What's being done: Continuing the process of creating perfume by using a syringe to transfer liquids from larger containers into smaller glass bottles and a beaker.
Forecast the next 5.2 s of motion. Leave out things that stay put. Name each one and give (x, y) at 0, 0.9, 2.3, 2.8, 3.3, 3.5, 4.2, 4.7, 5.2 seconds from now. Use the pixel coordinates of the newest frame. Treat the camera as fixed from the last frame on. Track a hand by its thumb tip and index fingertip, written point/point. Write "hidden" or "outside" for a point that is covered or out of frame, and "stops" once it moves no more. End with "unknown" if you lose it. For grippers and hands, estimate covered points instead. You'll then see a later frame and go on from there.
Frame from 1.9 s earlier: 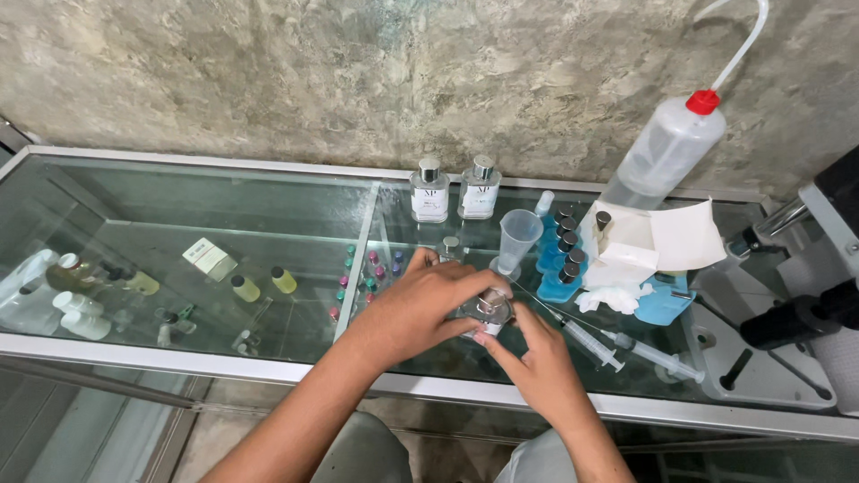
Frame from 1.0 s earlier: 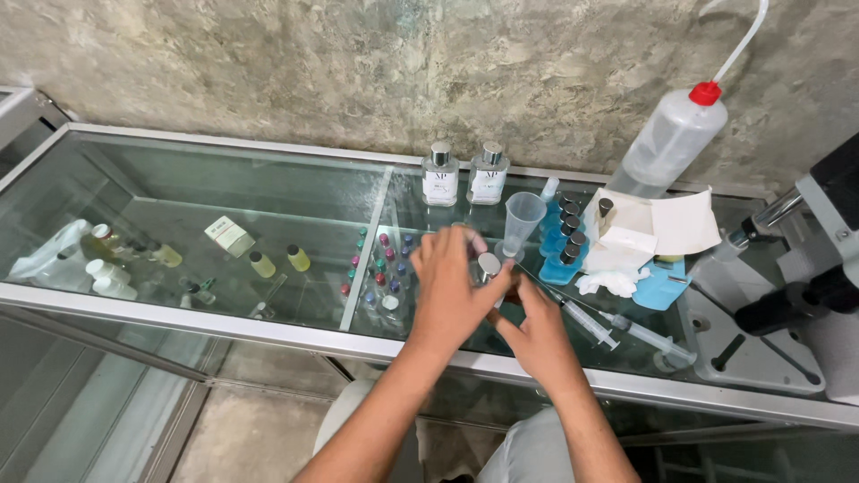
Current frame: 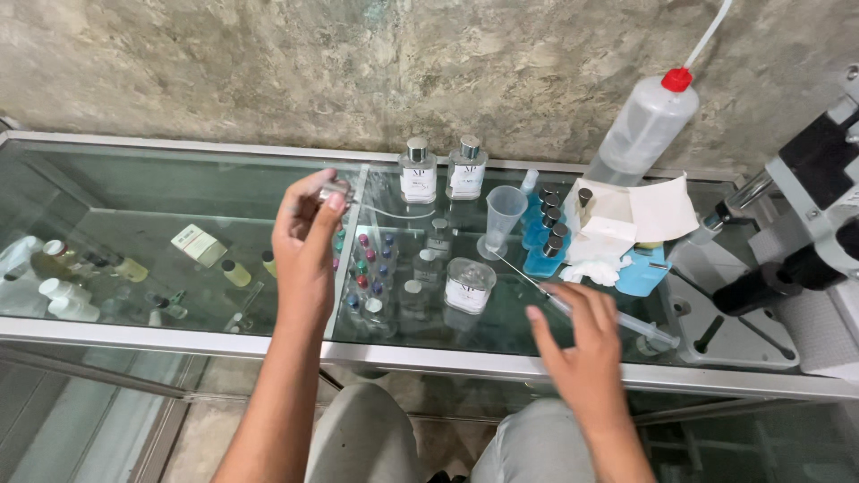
silver spray pump with dip tube: (336, 192) (412, 255) stops
clear syringe with long needle: (560, 305) (605, 304) (483, 213) (480, 214) (487, 207) (488, 203) (491, 190) (605, 92) (576, 122)
left hand: (342, 202)/(334, 179) (413, 276)/(393, 233) (481, 316)/(469, 274) (482, 315)/(471, 273) (482, 314)/(472, 273) (481, 312)/(471, 271) (479, 311)/(470, 270) stops
right hand: (528, 319)/(540, 286) (622, 314)/(651, 286) (503, 191)/(488, 193) (514, 176)/(488, 177) (523, 166)/(503, 174) (525, 160)/(503, 166) (545, 135)/(515, 136) (668, 69)/(611, 60) (609, 91)/(605, 106)

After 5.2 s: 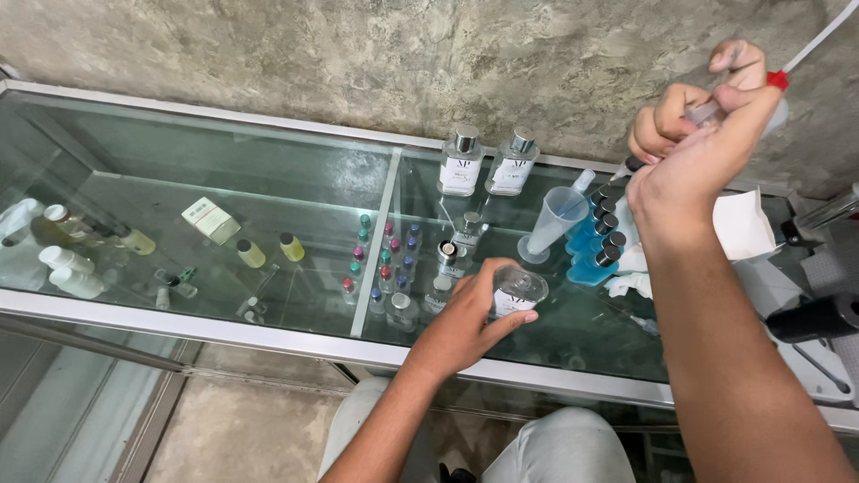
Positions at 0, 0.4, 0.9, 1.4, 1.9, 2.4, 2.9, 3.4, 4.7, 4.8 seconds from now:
clear syringe with long needle: (687, 123) (788, 151) (672, 336) (635, 346) (638, 345) (628, 339) (617, 347) (597, 366) (633, 330) (633, 332)
left hand: (532, 315)/(519, 275) (532, 319)/(516, 277) (519, 319)/(512, 276) (515, 320)/(507, 264) (412, 282)/(412, 276) (408, 289)/(401, 281) (409, 291)/(405, 274) (399, 300)/(394, 291) (411, 284)/(404, 277) (411, 282)/(404, 277)
right hand: (725, 90)/(714, 106) outside (717, 350)/(719, 341) (633, 360)/(637, 345) (633, 358)/(631, 343) (632, 355)/(629, 334) (626, 366)/(618, 344) (613, 374)/(602, 365) (638, 349)/(630, 337) (642, 350)/(636, 339)

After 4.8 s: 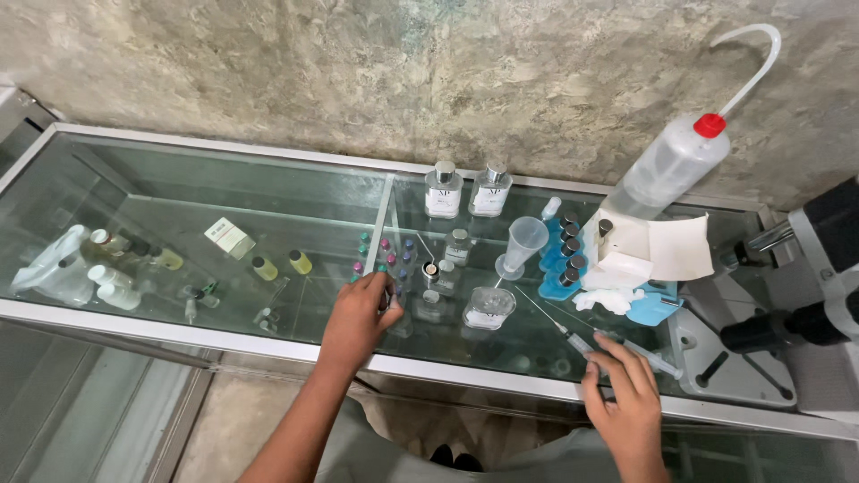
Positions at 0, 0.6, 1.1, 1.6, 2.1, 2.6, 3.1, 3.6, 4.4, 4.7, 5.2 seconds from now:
silver spray pump with dip tube: (431, 270) (431, 270) (407, 275) (436, 299) (435, 300) (495, 287) (493, 297) stops
left hand: (394, 303)/(387, 300) (437, 283)/(425, 260) (406, 276)/(416, 250) (437, 307)/(432, 303) (439, 313)/(434, 302) (501, 311)/(496, 288) (502, 306)/(507, 291) (499, 307)/(504, 287) (494, 303)/(511, 288) (521, 311)/(501, 284) (509, 315)/(514, 274)
right hand: (591, 365)/(586, 355) (492, 341)/(511, 293) (498, 336)/(509, 299) (496, 337)/(508, 300) (496, 337)/(507, 300) (489, 330)/(493, 304) (492, 330)/(490, 297) (492, 332)/(491, 294) (492, 330)/(488, 299) (497, 330)/(496, 305) (496, 329)/(497, 312)

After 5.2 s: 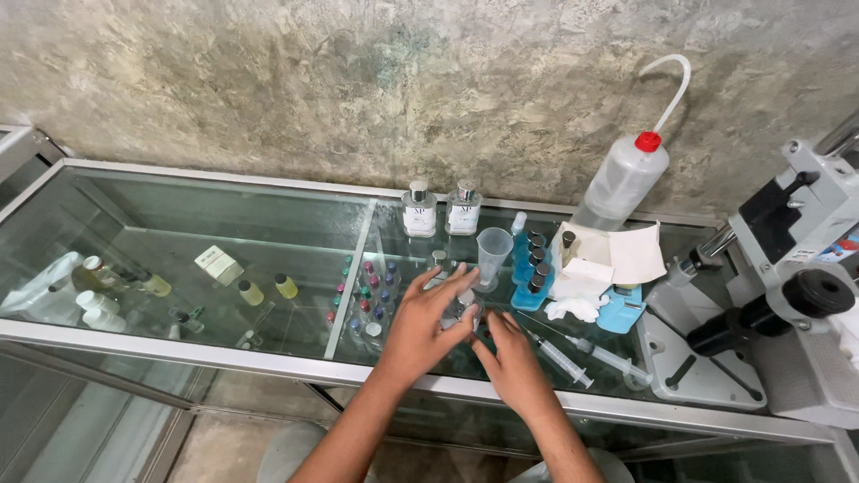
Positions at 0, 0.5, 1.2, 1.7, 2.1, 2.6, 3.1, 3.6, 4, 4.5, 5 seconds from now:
glass perfume bottle with white label: (463, 315) (423, 247) (518, 190) (517, 202) (514, 208) stops
silver spray pump with dip tube: (466, 297) hidden hidden hidden (523, 185) stops
clear syringe with long needle: (564, 362) (564, 362) (564, 362) (564, 362) (564, 362) (562, 358) (592, 343) (569, 150) (503, 199) (499, 195) (494, 186)
clear plastic conical measuring beaker: (491, 256) (491, 256) (491, 256) (491, 256) (491, 256) (491, 256) (472, 248) (479, 260) (468, 255) stops
left hand: (475, 312)/(479, 274) (437, 264)/(429, 238) (525, 197)/(526, 166) (522, 214)/(521, 189) (537, 160)/(542, 147) (491, 271)/(470, 224) (477, 269)/(477, 246) (477, 279)/(483, 255) (473, 251)/(473, 254) (472, 254)/(476, 255) (467, 256)/(471, 252)
right hand: (471, 337)/(472, 321) (464, 336)/(462, 311) (465, 335)/(464, 311) (466, 336)/(466, 312) (466, 337)/(464, 314) (559, 373)/(570, 345) (595, 352)/(608, 333) (594, 134)/(564, 153) (528, 173)/(512, 172) (520, 170)/(505, 175) (509, 168)/(490, 166)

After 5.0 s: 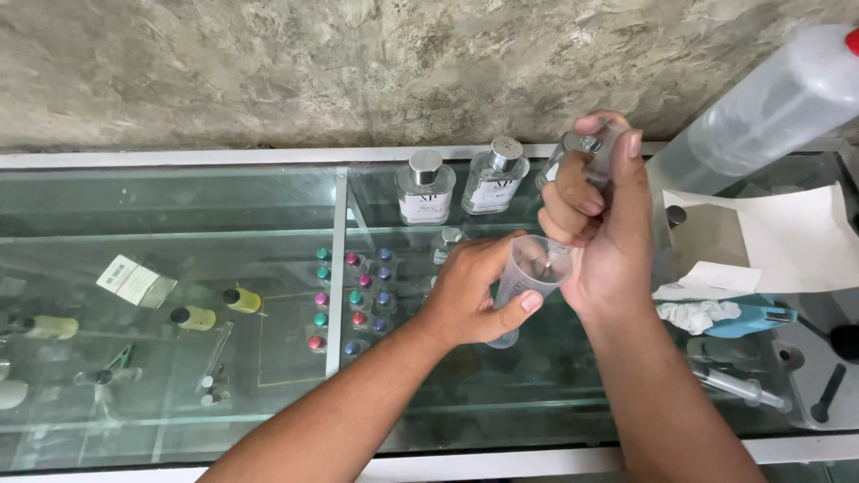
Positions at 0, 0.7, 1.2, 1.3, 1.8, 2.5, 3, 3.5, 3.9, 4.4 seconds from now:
clear syringe with long needle: (595, 174) (594, 200) (593, 215) (595, 215) (600, 212) (616, 219) (629, 223) (613, 243) (612, 243) (592, 235)
clear plastic conical measuring beaker: (526, 282) (519, 287) (520, 293) (521, 294) (522, 296) (531, 297) (531, 301) stops
left hand: (539, 299)/(535, 277) (538, 294)/(531, 280) (542, 298)/(535, 284) (543, 302)/(537, 285) (544, 302)/(539, 285) (552, 304)/(547, 285) (554, 307)/(547, 290) (552, 309)/(546, 293) (554, 311)/(546, 295) (550, 308)/(551, 287)
right hand: (633, 139)/(579, 130) (660, 155)/(601, 118) (649, 163)/(612, 156) (650, 162)/(610, 151) (666, 148)/(621, 141) (691, 156)/(653, 144) (727, 152)/(685, 132) (728, 176)/(675, 136) (709, 159)/(669, 138) (691, 152)/(648, 113)

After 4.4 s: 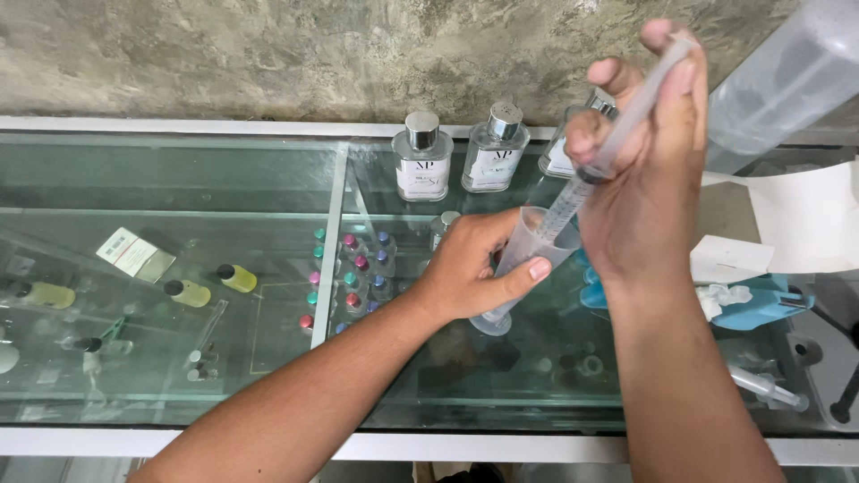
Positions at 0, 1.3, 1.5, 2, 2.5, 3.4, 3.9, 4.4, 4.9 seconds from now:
clear syringe with long needle: (591, 177) (632, 179) (633, 178) (591, 163) outside (723, 424) (757, 469) outside (729, 459)
clear plastic conical measuring beaker: (525, 264) (525, 265) (524, 265) (528, 235) (543, 250) (552, 254) stops
left hand: (545, 262)/(548, 246) (547, 266)/(542, 255) (546, 265)/(542, 257) (545, 248)/(539, 213) (547, 301)/(537, 199) (689, 285)/(734, 338) (691, 294)/(729, 336) (785, 312)/(827, 394) (715, 315)/(746, 377)
right hand: (698, 70)/(653, 40) (704, 114)/(714, 102) (687, 119)/(722, 116) (640, 121)/(617, 60) outside outside/(690, 481) outside outside outside

